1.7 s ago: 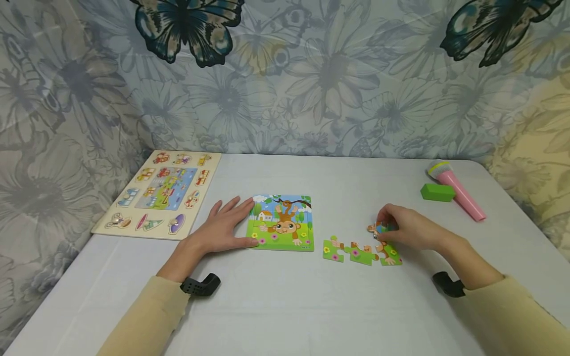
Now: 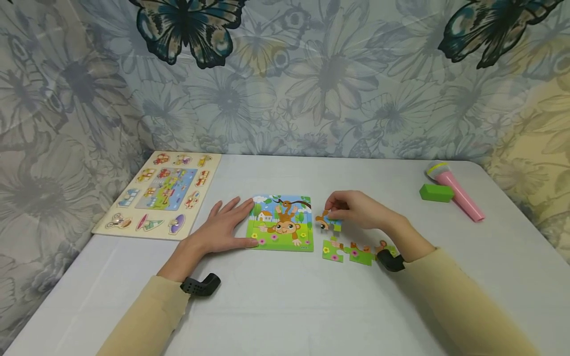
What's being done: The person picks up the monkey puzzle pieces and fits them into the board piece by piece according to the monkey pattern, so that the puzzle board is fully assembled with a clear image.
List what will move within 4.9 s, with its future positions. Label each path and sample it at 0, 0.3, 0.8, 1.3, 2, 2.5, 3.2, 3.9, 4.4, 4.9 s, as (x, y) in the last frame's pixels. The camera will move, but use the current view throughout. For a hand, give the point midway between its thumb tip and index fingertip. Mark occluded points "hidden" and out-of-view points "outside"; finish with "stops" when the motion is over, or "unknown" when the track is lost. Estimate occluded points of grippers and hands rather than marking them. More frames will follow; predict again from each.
puzzle piece with monkey eye and tree: (329, 224) (311, 222) (301, 222) stops
right hand: (336, 216) (318, 213) (308, 214) (305, 213) (299, 219) (304, 225) (305, 221) (332, 228) (340, 248) (340, 244)

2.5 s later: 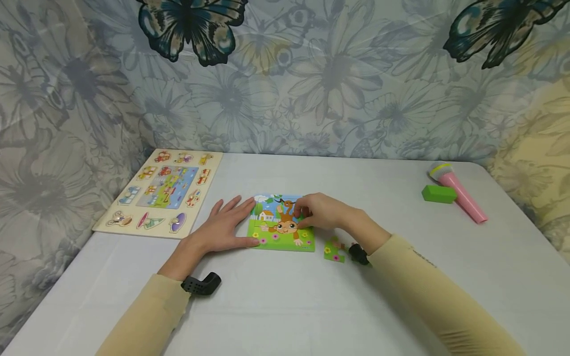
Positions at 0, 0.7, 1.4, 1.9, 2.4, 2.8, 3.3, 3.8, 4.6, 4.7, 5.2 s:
green corner puzzle piece with two flowers: (335, 251) (335, 251) (335, 251) (333, 250) (334, 251) (306, 236) (269, 230) (264, 233) stops
right hand: (305, 225) (306, 221) (334, 229) (341, 248) (342, 244) (319, 226) (279, 219) (271, 225) (270, 235) stops

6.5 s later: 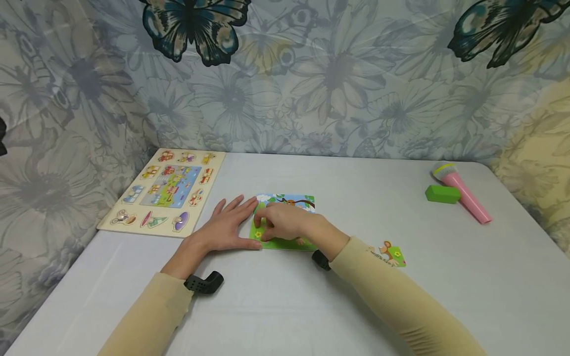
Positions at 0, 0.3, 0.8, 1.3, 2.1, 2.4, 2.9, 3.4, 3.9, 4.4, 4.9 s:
green edge puzzle piece with pink flower: (364, 255) (364, 255) (364, 255) (364, 255) (364, 255) (364, 255) (364, 255) (363, 255) (364, 256) (338, 243) (299, 234)
right hand: (268, 235) (268, 235) (268, 235) (278, 228) (343, 226) (357, 236) (368, 252) (371, 258) (371, 251) (346, 237) (306, 227)

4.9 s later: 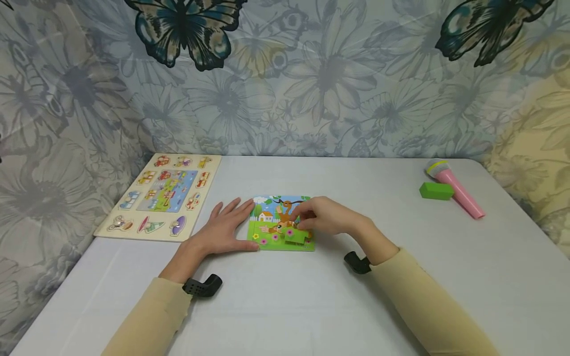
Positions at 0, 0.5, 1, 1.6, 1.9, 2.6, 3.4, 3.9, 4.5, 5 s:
green edge puzzle piece with pink flower: (297, 234) (283, 236) stops
corner puzzle piece with monkey paw: (391, 253) (391, 253) (391, 253) (391, 253) (391, 253) (391, 253) (391, 253) (393, 254) (394, 255) (370, 249)
right hand: (303, 227) (289, 227) (286, 233) (283, 238) (287, 239) (354, 228) (390, 250) (393, 254) (397, 247) (375, 238)

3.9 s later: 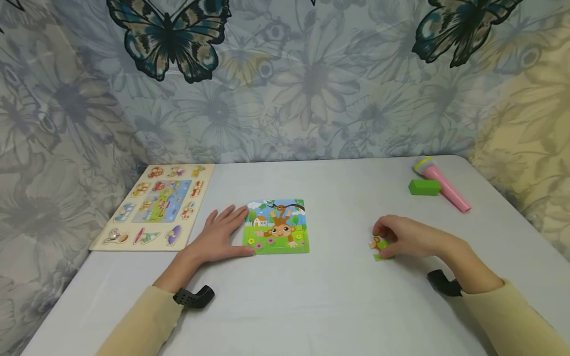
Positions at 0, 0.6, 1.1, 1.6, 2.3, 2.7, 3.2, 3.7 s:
corner puzzle piece with monkey paw: (382, 248) (383, 250) (359, 245) (304, 230) (296, 234) stops
right hand: (385, 250) (388, 243) (367, 236) (313, 220) (303, 224) (301, 230) (301, 240) (301, 242)

